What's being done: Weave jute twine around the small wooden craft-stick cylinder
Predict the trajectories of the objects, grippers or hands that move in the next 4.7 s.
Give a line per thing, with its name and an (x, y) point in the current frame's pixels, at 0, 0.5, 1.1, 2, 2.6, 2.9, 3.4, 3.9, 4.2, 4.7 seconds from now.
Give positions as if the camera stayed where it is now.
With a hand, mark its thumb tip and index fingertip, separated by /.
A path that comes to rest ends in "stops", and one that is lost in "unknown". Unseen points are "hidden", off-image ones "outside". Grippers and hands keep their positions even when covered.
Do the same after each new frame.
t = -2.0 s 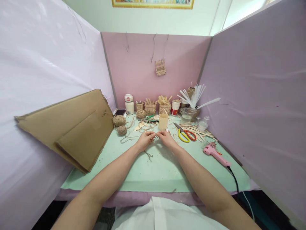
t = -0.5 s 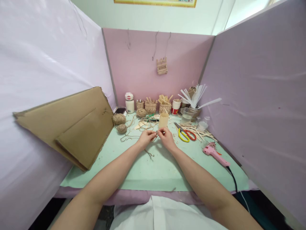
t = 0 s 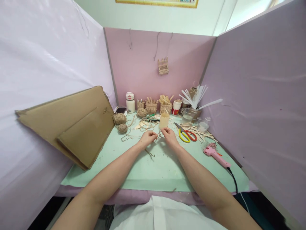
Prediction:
length of jute twine: (159, 135) (157, 131) (150, 132) (157, 132) (157, 135) (156, 134) (156, 134) (162, 140) (162, 140) (155, 132)
left hand: (157, 136)/(158, 137) (155, 129)/(154, 129) (147, 121)/(146, 122) (157, 133)/(157, 130) (158, 134)/(156, 135) (156, 133)/(155, 133) (156, 133)/(156, 132) (157, 154)/(160, 155) (157, 153)/(159, 153) (153, 128)/(153, 127)
right hand: (162, 129)/(162, 131) (161, 127)/(161, 131) (163, 128)/(162, 130) (162, 131)/(160, 128) (159, 132)/(158, 133) (158, 132)/(158, 132) (158, 132)/(158, 135) (165, 126)/(166, 126) (165, 126)/(164, 126) (164, 135)/(159, 129)

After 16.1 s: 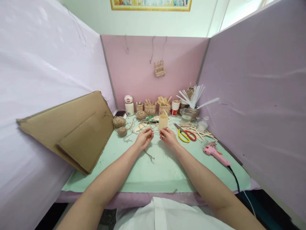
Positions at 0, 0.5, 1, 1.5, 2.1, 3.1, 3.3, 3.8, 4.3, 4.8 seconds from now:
left hand: (152, 131)/(150, 129) (157, 135)/(156, 131) (157, 134)/(156, 135) (157, 134)/(156, 136) (156, 138)/(156, 138) (155, 134)/(156, 135) stops
right hand: (161, 129)/(162, 130) (163, 128)/(165, 129) (162, 128)/(164, 129) (164, 128)/(165, 129) (158, 135)/(157, 136) stops

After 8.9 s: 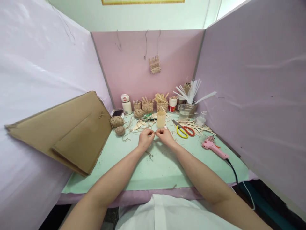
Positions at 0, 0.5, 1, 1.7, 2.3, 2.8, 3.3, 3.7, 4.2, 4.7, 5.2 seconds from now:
right hand: (156, 133)/(156, 135) (156, 132)/(155, 133) (156, 131)/(155, 134) (156, 131)/(155, 132) (156, 132)/(155, 133) (156, 130)/(156, 132) (159, 127)/(160, 130) (159, 127)/(161, 129) (158, 127)/(159, 129) (156, 128)/(154, 132) (156, 130)/(157, 132)

